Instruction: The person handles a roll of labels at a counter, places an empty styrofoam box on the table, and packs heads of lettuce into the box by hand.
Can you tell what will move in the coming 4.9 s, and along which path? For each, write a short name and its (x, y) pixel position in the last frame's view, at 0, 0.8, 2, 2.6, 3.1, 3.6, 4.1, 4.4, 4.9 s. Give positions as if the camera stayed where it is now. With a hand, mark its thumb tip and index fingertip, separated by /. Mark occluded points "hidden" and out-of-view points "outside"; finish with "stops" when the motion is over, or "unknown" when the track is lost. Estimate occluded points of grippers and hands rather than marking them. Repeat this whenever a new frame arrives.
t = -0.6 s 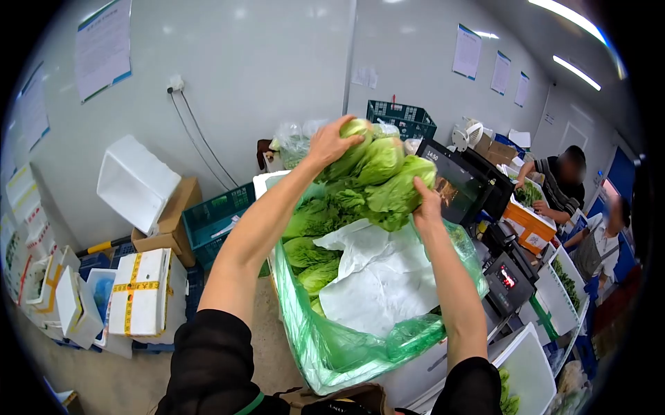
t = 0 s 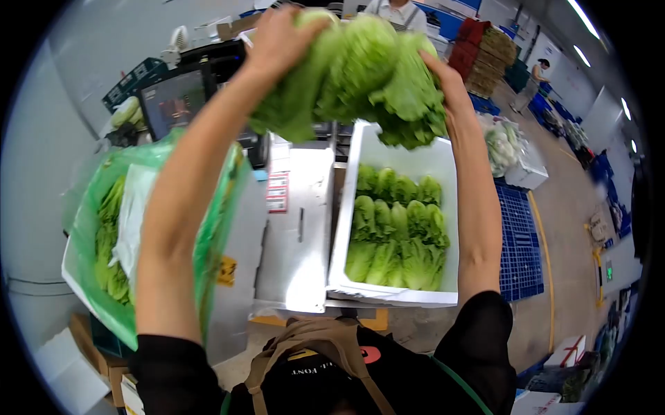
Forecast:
bunch of three lettuce heads: (353, 78) (395, 176) (385, 182) stops
white paper sheet: (133, 218) (133, 218) (133, 218) (149, 198) (312, 285) (291, 285) stops
bunch of two lettuce heads: hidden hidden (110, 215) (110, 215) (110, 215) (110, 215) (123, 209) (107, 206) (54, 168)
left hand: (327, 25)/(296, 10) (379, 153)/(367, 151) (235, 103)/(228, 95) (53, 203)/(71, 195) (119, 195)/(114, 187) (127, 192)/(115, 190) (122, 199)/(114, 197) (103, 207)/(99, 198) (43, 172)/(44, 163)
right hand: (423, 53)/(408, 54) (410, 164)/(412, 166) (356, 117)/(357, 107) (122, 166)/(121, 157) (280, 259)/(289, 249) (120, 201)/(131, 183) (127, 196)/(147, 184) (111, 205)/(121, 186) (55, 135)/(57, 106)

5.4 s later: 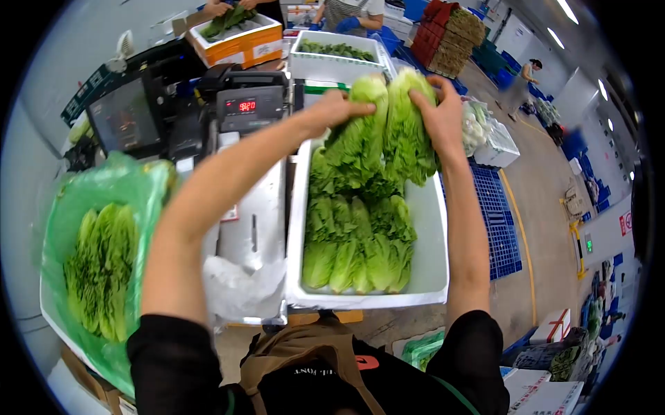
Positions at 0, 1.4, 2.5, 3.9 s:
bunch of two lettuce heads: (381, 130) (356, 175) stops
bunch of three lettuce heads: (120, 259) (120, 259) (134, 240) (66, 242)
left hand: (375, 111)/(366, 110) (364, 99)/(355, 104) (113, 222)/(110, 218) (49, 239)/(37, 220)
right hand: (413, 93)/(428, 81) (380, 170)/(384, 157) (137, 228)/(149, 193) (76, 225)/(68, 182)

